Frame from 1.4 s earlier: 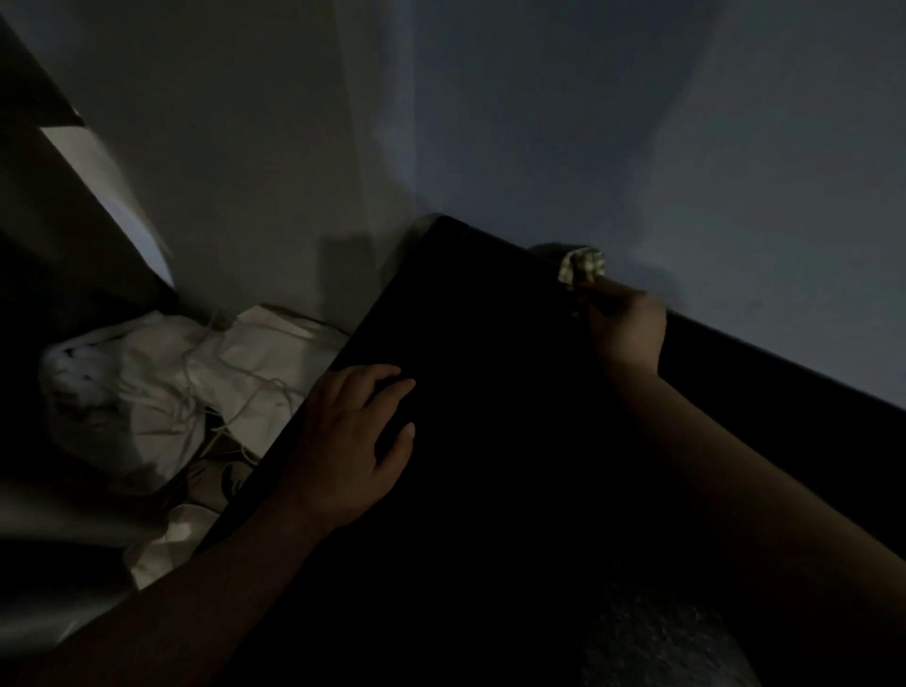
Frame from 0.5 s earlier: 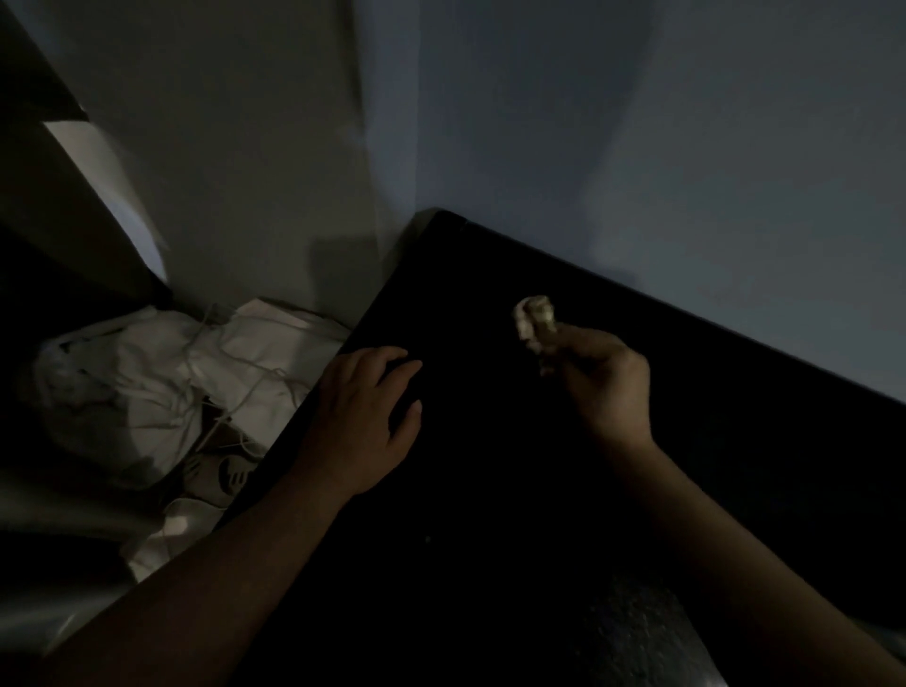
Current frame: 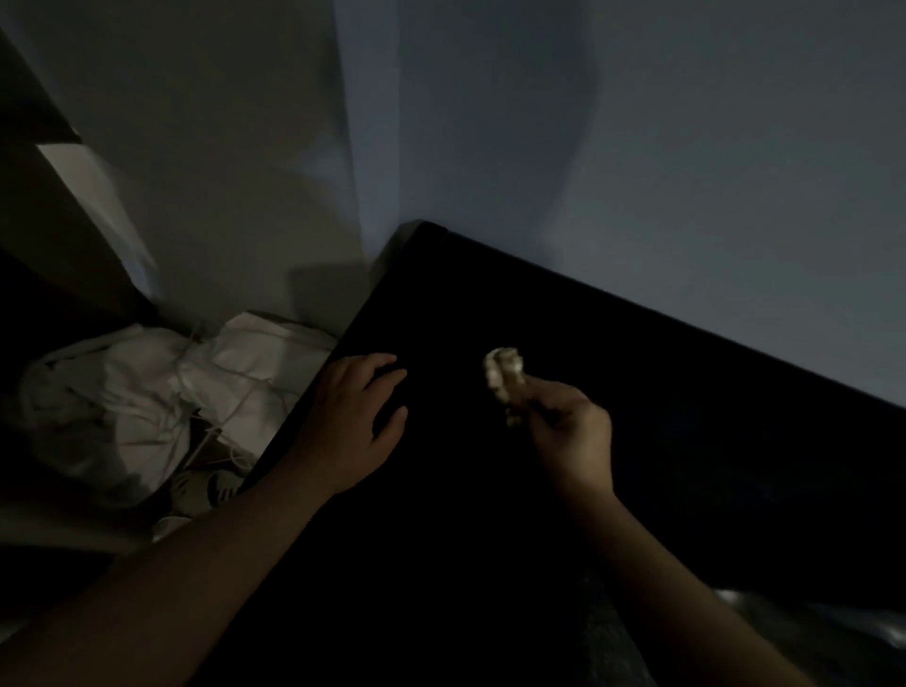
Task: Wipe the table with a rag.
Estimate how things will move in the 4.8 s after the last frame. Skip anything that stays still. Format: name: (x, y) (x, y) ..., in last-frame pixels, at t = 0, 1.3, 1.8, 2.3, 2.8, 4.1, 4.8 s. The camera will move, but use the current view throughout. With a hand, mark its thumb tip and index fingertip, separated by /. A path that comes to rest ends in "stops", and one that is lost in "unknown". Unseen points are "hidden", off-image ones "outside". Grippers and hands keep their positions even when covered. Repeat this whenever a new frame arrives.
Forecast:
yellow-green checkered rag: (504, 375) (467, 461) (448, 566) outside outside (516, 278) (457, 293)
left hand: (404, 407)/(402, 378) (319, 534)/(324, 480) (245, 654)/(266, 582) outside/(208, 655) outside/(191, 682) (354, 384)/(354, 353) (355, 383)/(356, 347)
right hand: (520, 401)/(503, 386) (472, 510)/(461, 484) (454, 626)/(447, 593) outside outside (524, 298)/(519, 282) (468, 318)/(460, 308)

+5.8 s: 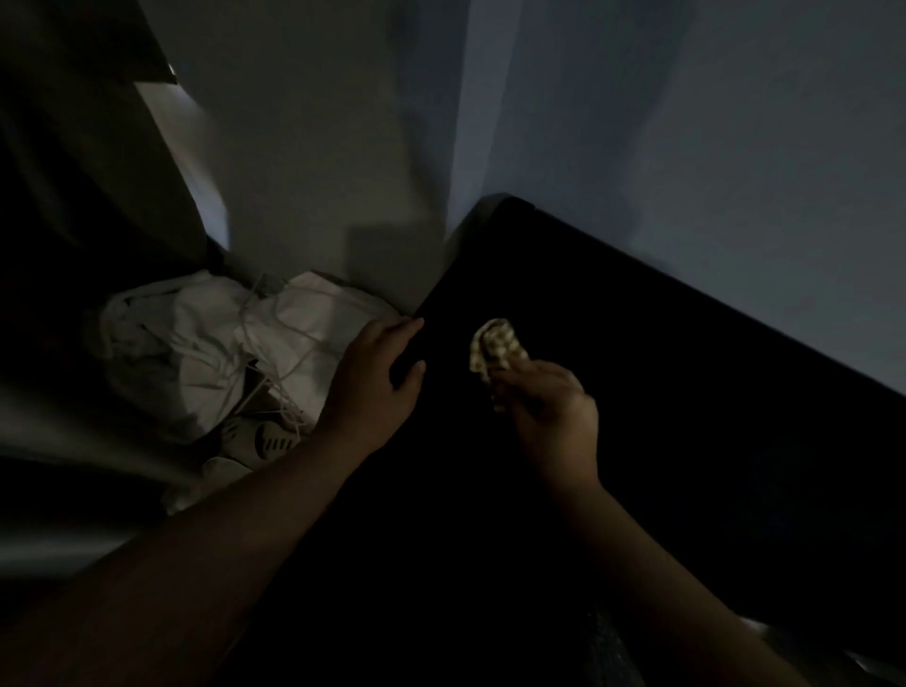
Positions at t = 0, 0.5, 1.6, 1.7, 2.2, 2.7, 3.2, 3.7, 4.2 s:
yellow-green checkered rag: (495, 351) (481, 396) (430, 505) (402, 540) (356, 649) outside (390, 616) (553, 309) (547, 209)
left hand: (424, 358)/(421, 322) (355, 443)/(352, 407) (282, 536)/(269, 499) (272, 555)/(257, 517) (255, 582)/(251, 530) (253, 587)/(254, 539) (247, 563)/(242, 539) (393, 365)/(371, 348) (417, 336)/(411, 342)
right hand: (503, 396)/(495, 377) (486, 445)/(479, 425) (425, 573)/(417, 538) (399, 613)/(392, 576) outside outside (403, 664)/(398, 636) (561, 332)/(561, 309) (549, 220)/(543, 202)

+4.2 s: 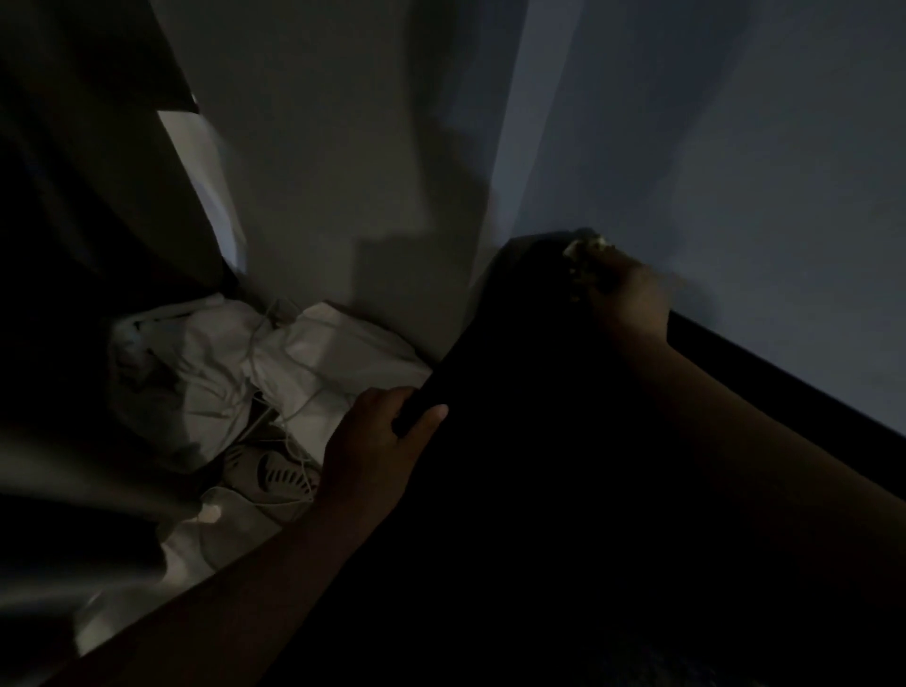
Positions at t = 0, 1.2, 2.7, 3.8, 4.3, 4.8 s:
yellow-green checkered rag: (586, 258) (518, 338) (395, 520) outside outside outside
left hand: (438, 402)/(430, 401) (411, 399)/(406, 398) (311, 558)/(308, 546) outside outside outside
right hand: (588, 269)/(582, 249) (520, 369)/(510, 351) (404, 560)/(391, 539) outside outside outside

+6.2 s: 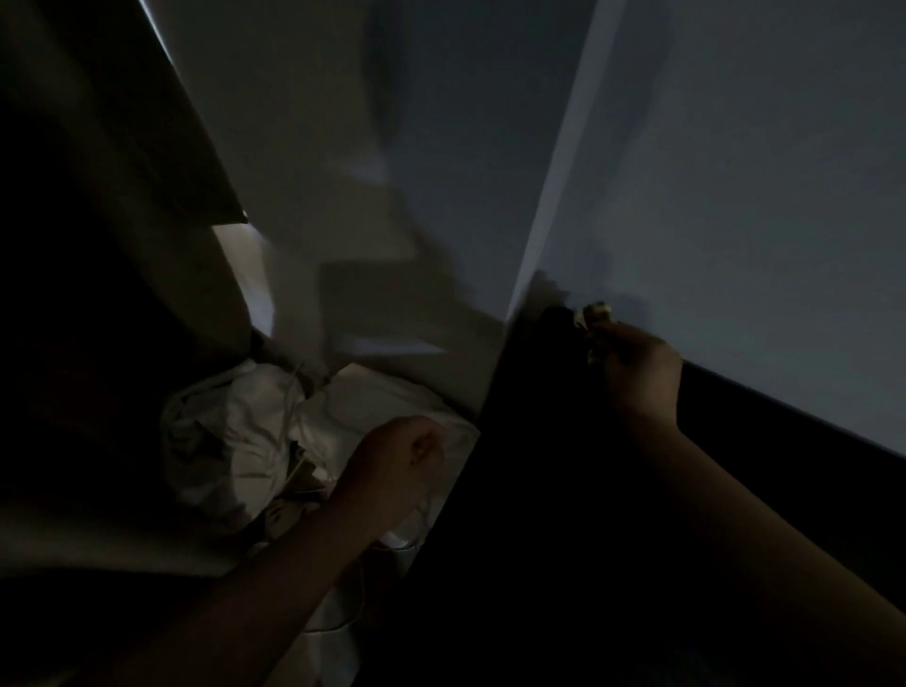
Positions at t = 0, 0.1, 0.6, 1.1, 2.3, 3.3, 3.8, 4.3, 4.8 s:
yellow-green checkered rag: (593, 322) (594, 307) (563, 302) (518, 331) (467, 468) (363, 668) outside outside (431, 621)
left hand: (444, 439)/(448, 438) (456, 432)/(457, 436) (442, 435)/(443, 452) (407, 444)/(413, 462) (402, 607)/(415, 597) outside outside outside (248, 685)/(254, 682)
right hand: (601, 345)/(588, 329) (607, 334)/(593, 312) (568, 326)/(561, 306) (531, 354)/(520, 338) (467, 486)/(460, 480) outside unknown

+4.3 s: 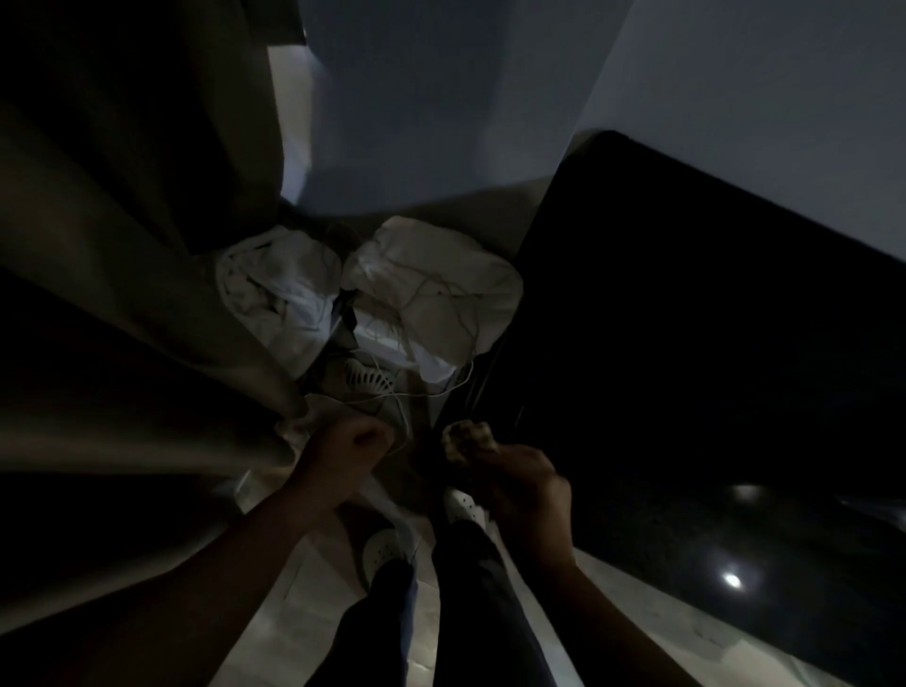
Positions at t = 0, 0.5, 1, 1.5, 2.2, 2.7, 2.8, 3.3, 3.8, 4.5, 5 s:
yellow-green checkered rag: (467, 443) (540, 341) (485, 463) (529, 425) outside hidden hidden hidden hidden hidden hidden
left hand: (392, 439)/(395, 436) (406, 393)/(411, 391) (396, 435)/(396, 440) (375, 450)/(375, 454) (638, 332)/(647, 327) outside outside unknown
right hand: (472, 474)/(472, 450) (541, 369)/(537, 362) (483, 501)/(478, 490) (529, 451)/(528, 432) outside unknown

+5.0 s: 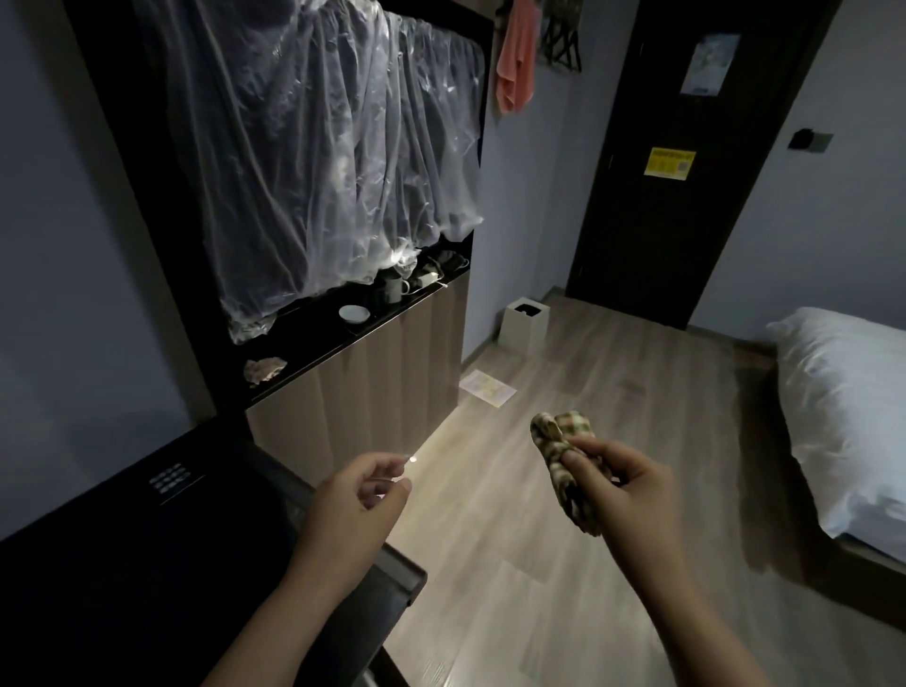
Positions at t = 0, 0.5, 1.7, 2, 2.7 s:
yellow-green checkered rag: (568, 462) (580, 328) (438, 290) (393, 311) (320, 343)
left hand: (406, 486)/(411, 465) (483, 357)/(477, 347) (415, 326)/(408, 319) (376, 343)/(366, 337) (343, 363)/(334, 356)
right hand: (565, 456)/(564, 445) (577, 326)/(575, 316) (438, 293)/(434, 288) (394, 314)/(387, 309) (331, 344)/(321, 343)

